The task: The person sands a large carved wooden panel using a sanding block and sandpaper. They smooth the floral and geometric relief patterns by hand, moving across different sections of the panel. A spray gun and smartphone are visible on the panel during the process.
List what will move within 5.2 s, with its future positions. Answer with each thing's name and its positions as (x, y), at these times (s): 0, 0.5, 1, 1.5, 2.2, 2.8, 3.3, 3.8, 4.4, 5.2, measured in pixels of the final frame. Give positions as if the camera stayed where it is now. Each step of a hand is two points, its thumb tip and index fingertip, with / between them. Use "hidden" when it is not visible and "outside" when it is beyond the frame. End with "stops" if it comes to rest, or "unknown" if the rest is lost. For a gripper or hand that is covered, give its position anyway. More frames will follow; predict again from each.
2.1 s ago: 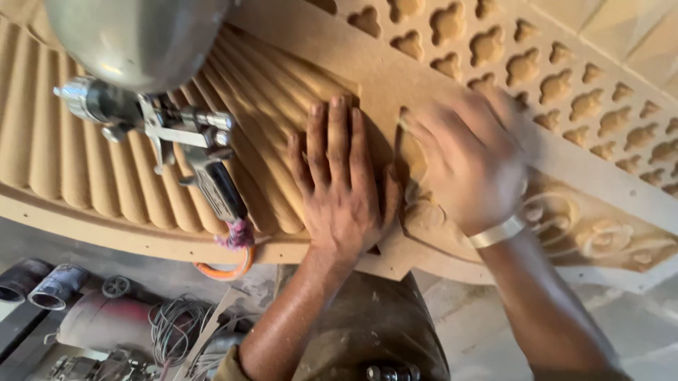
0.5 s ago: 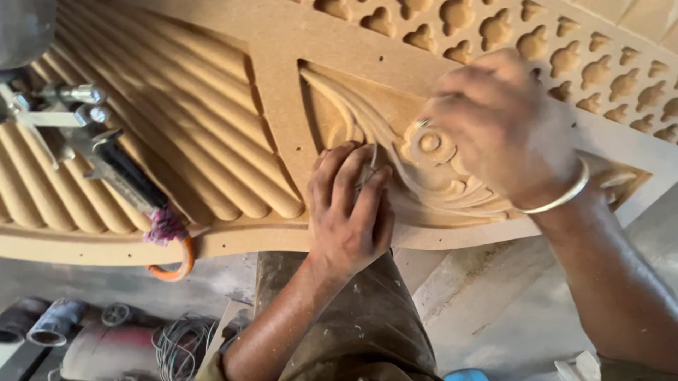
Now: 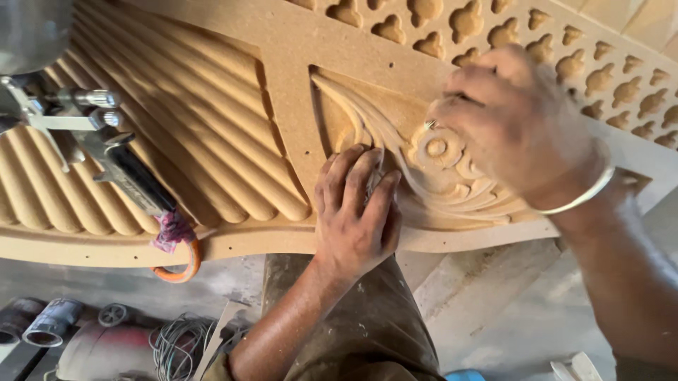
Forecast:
small folded reddish-brown sandpaper: (434, 124) (412, 150) (452, 164) (531, 208) (450, 173) (445, 184) (474, 181) (463, 190) (454, 207) (450, 207)
left hand: (390, 201)/(392, 167) (390, 201)/(392, 167) (386, 200)/(391, 167) (410, 268)/(427, 216) (385, 222)/(406, 187) (385, 217)/(408, 179) (391, 215)/(412, 183) stops
right hand: (432, 129)/(430, 116) (416, 138)/(429, 133) (420, 151)/(425, 143) (500, 191)/(538, 170) (450, 173)/(452, 172) (452, 177)/(459, 173) (464, 173)/(481, 168) (464, 184)/(468, 186) (453, 194)/(454, 194) (458, 203)/(462, 205)

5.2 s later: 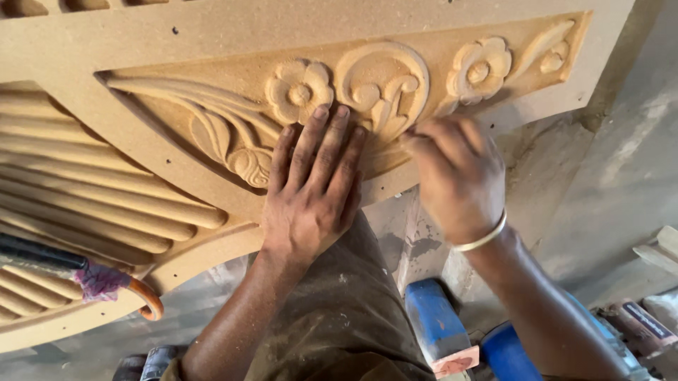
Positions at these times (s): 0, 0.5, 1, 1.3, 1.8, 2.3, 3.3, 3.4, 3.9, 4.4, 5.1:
small folded reddish-brown sandpaper: (411, 138) (394, 155) (442, 101) (441, 88) (463, 79) (506, 66) (531, 99) (535, 55) (507, 114) (461, 101) (470, 60)
left hand: (354, 172)/(356, 127) (347, 173)/(350, 130) (388, 186)/(389, 139) (383, 179)/(386, 135) (386, 181)/(388, 138) (388, 180)/(394, 136) (420, 176)/(412, 113) (420, 175)/(413, 112) (414, 165)/(414, 106) (407, 166)/(416, 105) (396, 161)/(419, 113)
right hand: (417, 130)/(421, 130) (403, 148)/(401, 146) (451, 79)/(452, 84) (438, 96)/(440, 94) (437, 86)/(440, 80) (468, 75)/(482, 47) (508, 104)/(498, 89) (522, 81)/(522, 56) (489, 112)/(481, 98) (472, 122)/(475, 96) (476, 81)/(473, 58)

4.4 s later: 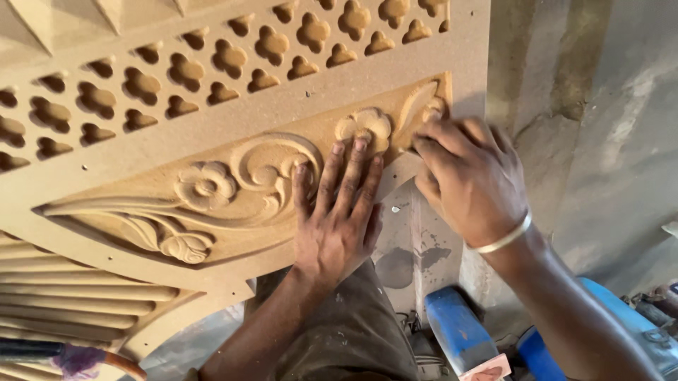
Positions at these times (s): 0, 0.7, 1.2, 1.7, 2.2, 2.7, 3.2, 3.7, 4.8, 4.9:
small folded reddish-brown sandpaper: (415, 146) (420, 110) (417, 126) (454, 101) (405, 127) (405, 129) (410, 121) (473, 107) (420, 141) (417, 146)
left hand: (376, 205)/(375, 154) (364, 202)/(378, 160) (361, 204)/(371, 164) (359, 206)/(368, 167) (369, 199)/(341, 165) (372, 197)/(342, 167) (371, 196)/(340, 167) (375, 196)/(341, 166) (369, 199)/(359, 164) (367, 199)/(358, 164)
right hand: (428, 163)/(426, 143) (428, 126)/(422, 109) (431, 156)/(418, 134) (456, 122)/(446, 122) (427, 126)/(409, 123) (411, 128)/(399, 127) (439, 111)/(430, 105) (450, 112)/(444, 98) (438, 132)/(428, 137) (423, 144)/(417, 151)

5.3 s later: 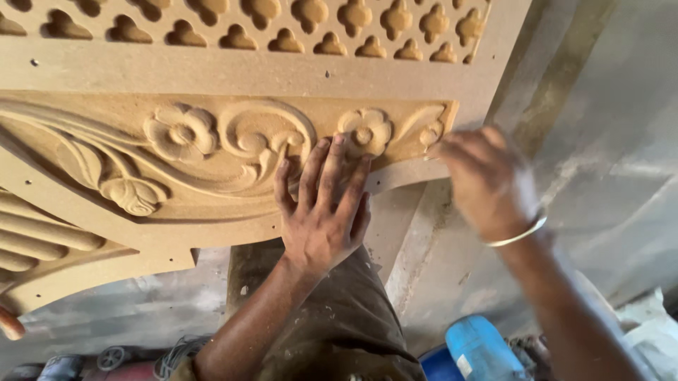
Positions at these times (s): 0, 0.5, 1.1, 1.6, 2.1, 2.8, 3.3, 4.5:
small folded reddish-brown sandpaper: (434, 151) (434, 152) (453, 131) (456, 128) (513, 147) (452, 50) hidden hidden
left hand: (360, 194)/(361, 156) (366, 198)/(365, 158) (367, 193)/(368, 154) (362, 196)/(365, 156) (492, 122)/(503, 48) (311, 81)/outside outside outside
right hand: (443, 146)/(433, 148) (438, 158)/(430, 157) (459, 138)/(466, 118) (464, 143)/(457, 123) (510, 153)/(515, 130) (454, 54)/(460, 37) outside (599, 335)/(575, 244)

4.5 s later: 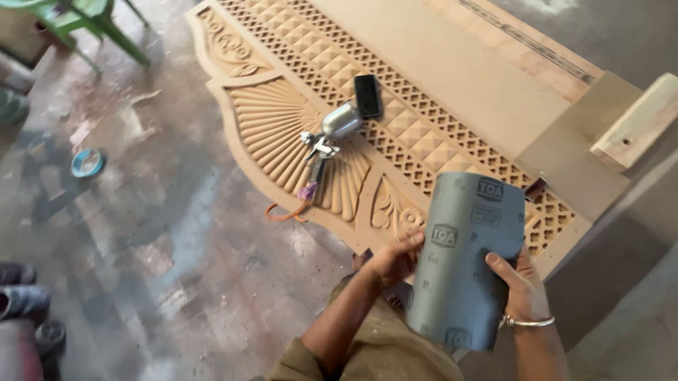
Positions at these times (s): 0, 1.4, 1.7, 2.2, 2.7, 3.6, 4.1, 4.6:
large dark grey sandpaper sheet: (468, 259) (330, 235) (331, 244) (351, 231) (388, 223) (391, 203) (409, 205) (412, 243)
left hand: (422, 236)/(441, 230) (332, 213)/(340, 207) (334, 216)/(342, 210) (349, 204)/(356, 195) (380, 201)/(383, 193) (357, 172)/(385, 170) (416, 223)/(396, 154) (396, 211)/(418, 224)
right hand: (495, 266)/(501, 244) (382, 230)/(388, 225) (394, 225)/(395, 228) (402, 224)/(404, 248) (414, 242)/(421, 265) (416, 255)/(404, 277) (443, 258)/(446, 239) (438, 249)/(461, 225)

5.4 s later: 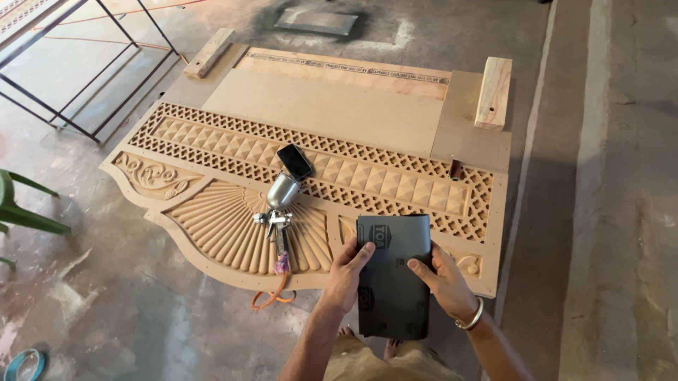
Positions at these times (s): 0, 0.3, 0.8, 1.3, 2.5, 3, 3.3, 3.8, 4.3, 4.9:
large dark grey sandpaper sheet: (393, 275) (385, 279) (351, 278) (344, 275) (382, 231) (407, 203) (434, 214) (439, 205) (439, 222) (431, 246)
left hand: (369, 246)/(377, 235) (365, 247)/(373, 239) (344, 241)/(352, 238) (337, 234)/(347, 231) (366, 195)/(371, 189) (421, 203)/(389, 157) (429, 226)/(427, 199) (392, 186)/(422, 191) (427, 189)/(413, 155) (434, 215)/(432, 211)
right hand: (409, 263)/(408, 246) (401, 266)/(400, 250) (402, 242)/(403, 264) (384, 257)/(390, 279) (404, 275)/(412, 298) (418, 258)/(401, 262) (442, 246)/(460, 229) (440, 226)/(493, 207) (456, 236)/(462, 255) (463, 249)/(464, 248)

